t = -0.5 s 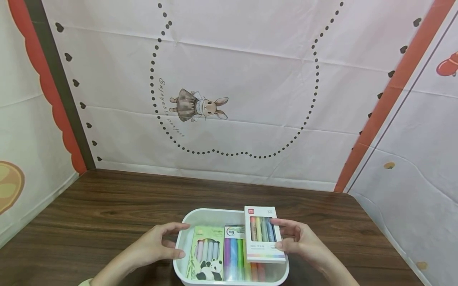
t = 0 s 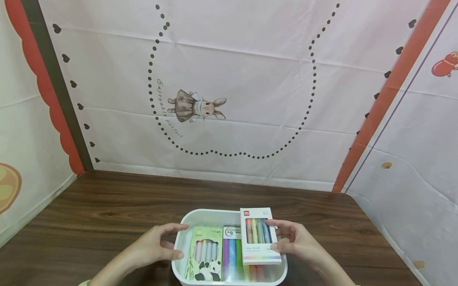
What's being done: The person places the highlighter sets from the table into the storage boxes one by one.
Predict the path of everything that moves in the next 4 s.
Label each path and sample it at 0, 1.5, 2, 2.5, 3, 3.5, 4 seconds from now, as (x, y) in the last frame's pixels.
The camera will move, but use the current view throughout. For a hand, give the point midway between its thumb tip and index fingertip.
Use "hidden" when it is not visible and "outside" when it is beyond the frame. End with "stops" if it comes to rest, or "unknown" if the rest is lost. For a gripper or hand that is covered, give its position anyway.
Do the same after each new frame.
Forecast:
white box of rainbow highlighters: (260, 235) (249, 240) (247, 241) (246, 243) (245, 243) (242, 246) (242, 246)
right hand: (267, 235) (254, 238) (252, 239) (250, 240) (251, 242) (254, 240) (255, 237)

